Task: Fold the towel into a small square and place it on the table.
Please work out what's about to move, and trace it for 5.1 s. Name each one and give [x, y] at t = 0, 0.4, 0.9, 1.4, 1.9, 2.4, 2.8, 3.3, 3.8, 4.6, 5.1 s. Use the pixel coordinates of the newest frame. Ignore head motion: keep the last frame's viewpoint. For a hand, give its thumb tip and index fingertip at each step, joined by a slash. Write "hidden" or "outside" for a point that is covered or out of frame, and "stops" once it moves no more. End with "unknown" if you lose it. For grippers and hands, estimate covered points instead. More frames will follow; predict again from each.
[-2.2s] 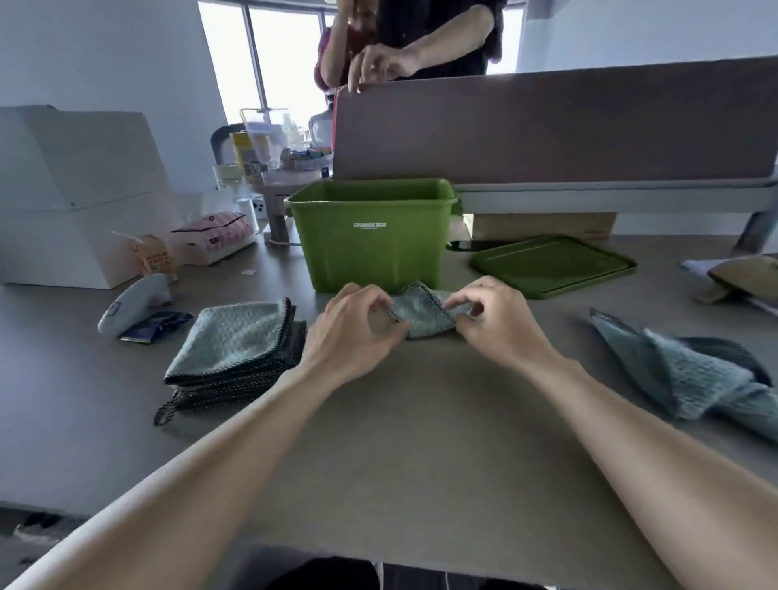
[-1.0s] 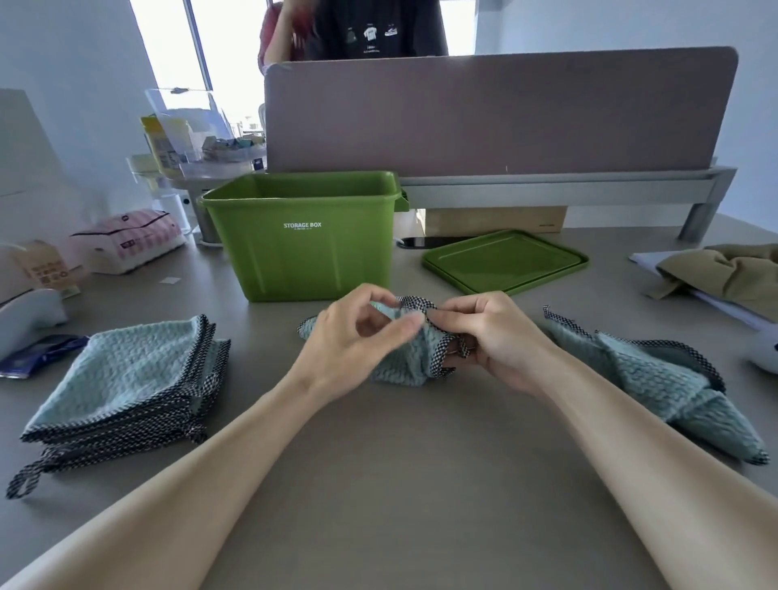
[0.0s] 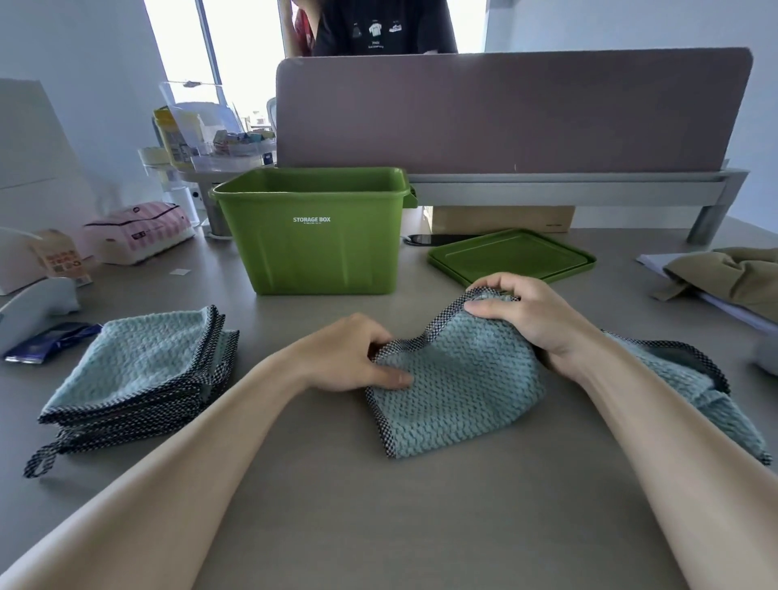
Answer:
teal towel with checkered trim: [459, 376] [410, 374] [410, 376] [414, 379] [414, 381] [416, 381] [414, 370] [409, 373] [394, 372] [384, 374] [380, 377]
left hand: [414, 378]/[389, 375] [343, 360]/[351, 335] [363, 351]/[349, 334] [367, 348]/[348, 330] [362, 349]/[357, 339] [364, 351]/[372, 319] [355, 324]/[349, 328] [378, 327]/[391, 304] [375, 352]/[346, 317] [335, 371]/[339, 322] [333, 379]/[339, 336]
right hand: [463, 309]/[462, 300] [475, 342]/[487, 314] [456, 349]/[467, 337] [458, 355]/[470, 343] [465, 362]/[477, 345] [461, 349]/[476, 341] [469, 335]/[486, 337] [425, 325]/[429, 295] [410, 374]/[419, 330] [399, 387]/[397, 331] [394, 397]/[393, 343]

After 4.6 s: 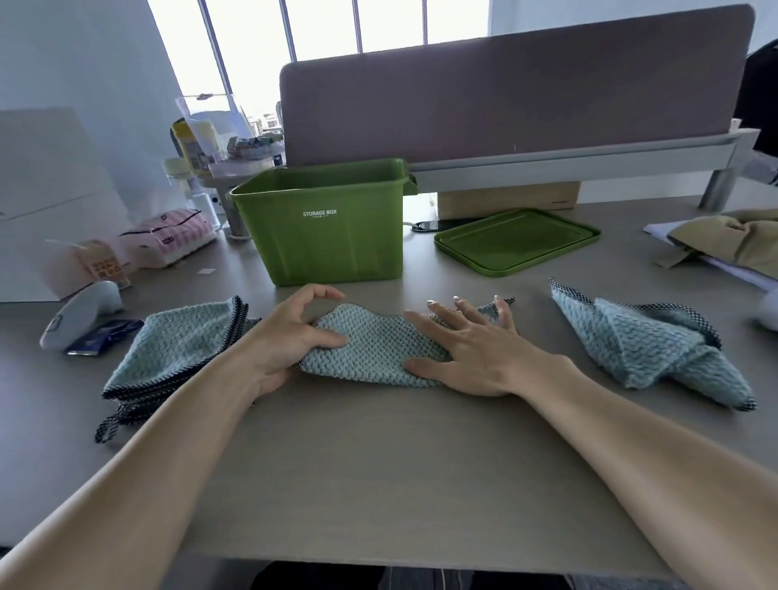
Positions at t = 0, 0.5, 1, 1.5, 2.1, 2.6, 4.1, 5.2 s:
teal towel with checkered trim: [391, 348] [389, 350] [423, 342] [463, 346] [453, 331] [437, 331] [192, 272] [174, 337]
left hand: [348, 347]/[349, 304] [345, 354]/[350, 317] [392, 311]/[396, 257] [490, 348]/[490, 273] [468, 350]/[444, 305] [414, 302]/[395, 272] [181, 291]/[195, 226] [157, 355]/[157, 317]
right hand: [406, 358]/[403, 309] [401, 367]/[400, 321] [479, 342]/[484, 321] [498, 350]/[488, 320] [458, 332]/[456, 283] [467, 354]/[462, 302] [209, 280]/[228, 280] [232, 337]/[232, 314]

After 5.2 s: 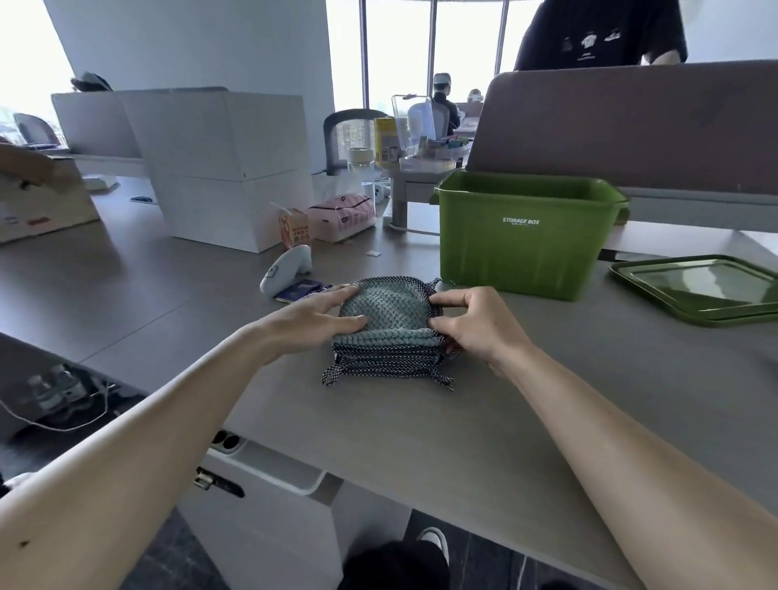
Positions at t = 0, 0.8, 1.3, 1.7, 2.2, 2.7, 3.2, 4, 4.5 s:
teal towel with checkered trim: outside outside outside [719, 395] [605, 351] [623, 349] [641, 359] [643, 376] [687, 313]
left hand: [368, 319]/[362, 286] [759, 389]/[738, 355] outside [765, 422]/[727, 367] [606, 315]/[588, 307] [600, 307]/[613, 305] [657, 308]/[629, 311] [650, 308]/[651, 325] [630, 186]/[658, 174]
right hand: [430, 320]/[428, 298] outside outside outside/[775, 397] [642, 326]/[640, 321] [679, 300]/[669, 301] [695, 288]/[702, 299] [668, 307]/[668, 305] outside

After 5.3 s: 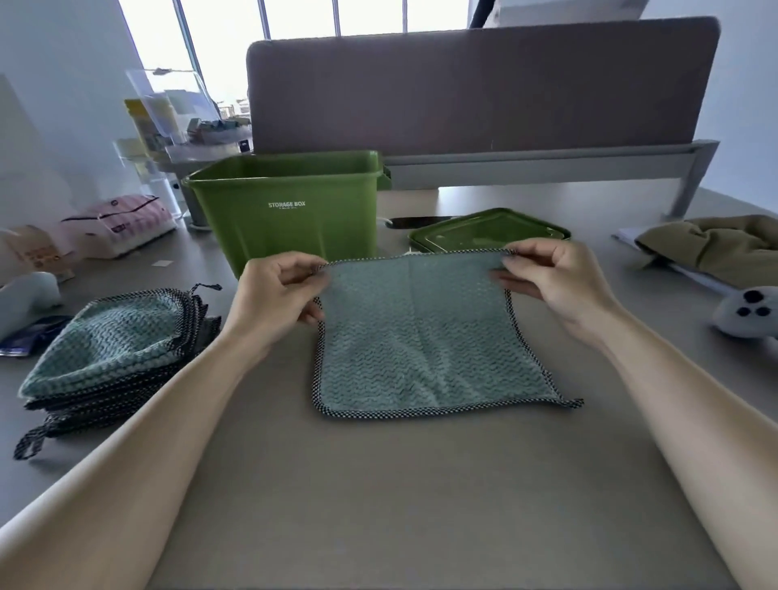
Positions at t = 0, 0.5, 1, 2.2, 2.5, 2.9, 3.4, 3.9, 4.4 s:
teal towel with checkered trim: [423, 337] [432, 368] [434, 370] [404, 370] [443, 366] [468, 360] [478, 354] [468, 352] [460, 353]
left hand: [328, 277]/[330, 270] [326, 378]/[346, 374] [385, 360]/[396, 329] [340, 371]/[350, 325] [389, 337]/[389, 281] [507, 341]/[502, 286] [488, 327]/[482, 311] [484, 361]/[447, 300] [457, 320]/[434, 274]
right hand: [504, 266]/[500, 253] [537, 367]/[532, 364] [455, 337]/[447, 305] [426, 389]/[414, 330] [462, 336]/[461, 291] [516, 352]/[511, 329] [549, 300]/[535, 295] [479, 368]/[483, 311] [479, 370]/[477, 311]

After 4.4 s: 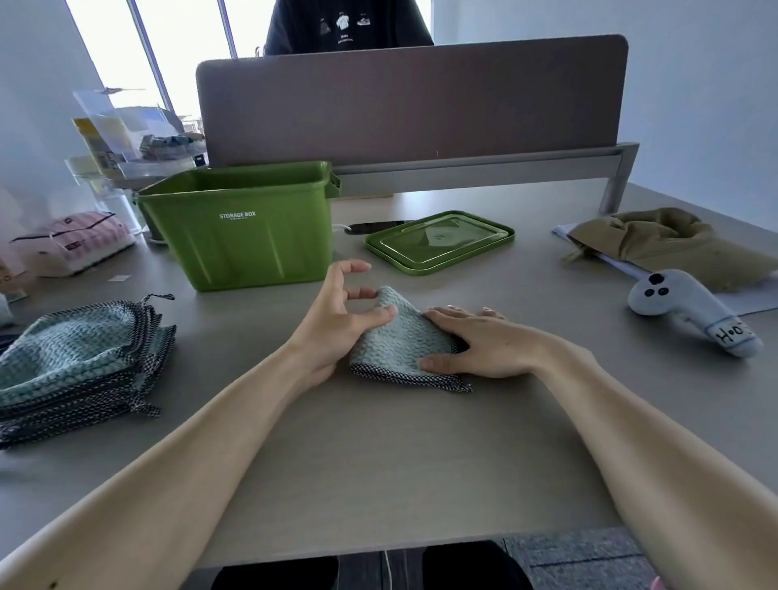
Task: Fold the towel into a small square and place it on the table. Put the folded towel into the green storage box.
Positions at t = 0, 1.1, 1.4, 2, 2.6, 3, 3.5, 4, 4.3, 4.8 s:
teal towel with checkered trim: [401, 344] [109, 291] [42, 316] [74, 343] [70, 341] [111, 314] [182, 237] [223, 199] [230, 140] [217, 49]
stack of folded teal towels: [79, 380] [79, 380] [79, 380] [79, 380] [76, 390] [113, 350] [186, 275] [226, 228] [233, 163] [216, 64]
left hand: [397, 314]/[375, 273] [95, 318]/[95, 250] [26, 343]/[35, 289] [55, 365]/[66, 324] [70, 344]/[70, 341] [102, 349]/[55, 255] [131, 238]/[86, 159] [183, 221]/[168, 187] [201, 174]/[195, 161] [192, 82]/[205, 44]
right hand: [418, 359]/[421, 306] [158, 285]/[173, 253] [88, 313]/[100, 290] [125, 329]/[121, 310] [102, 356]/[134, 317] [128, 349]/[197, 279] [208, 250]/[283, 216] [262, 196]/[315, 183] [264, 138]/[306, 146] [246, 50]/[266, 15]

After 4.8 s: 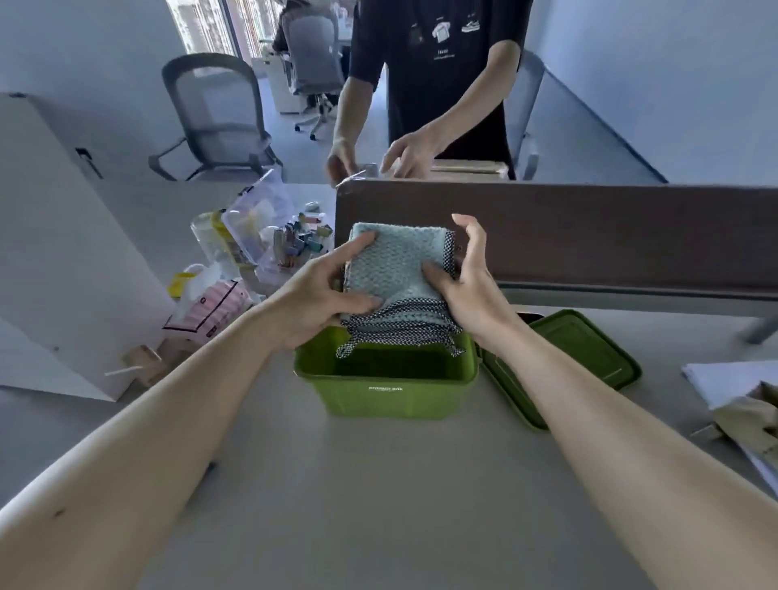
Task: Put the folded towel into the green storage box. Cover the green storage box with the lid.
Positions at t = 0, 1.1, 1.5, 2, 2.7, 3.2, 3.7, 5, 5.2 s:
teal towel with checkered trim: [397, 268] [378, 339] [377, 364] [368, 364] [379, 378] stops
stack of folded teal towels: [397, 290] [377, 349] [376, 372] [367, 370] [380, 381] stops
green storage box lid: [571, 362] [571, 362] [571, 362] [571, 362] [571, 362] [571, 362] [571, 362] [591, 348] [556, 343]
left hand: [373, 313]/[378, 238] [362, 368]/[367, 313] [360, 363]/[364, 333] [339, 369]/[353, 337] [323, 352]/[339, 335] [502, 350]/[496, 352] [589, 426]/[569, 417] [573, 273]/[571, 289] [522, 250]/[521, 271]
right hand: [424, 259]/[450, 215] [390, 338]/[412, 348] [385, 359]/[401, 365] [377, 367]/[390, 369] [431, 378]/[432, 374] [575, 396]/[555, 401] [646, 461]/[626, 459] [699, 342]/[743, 343] [691, 327]/[702, 332]

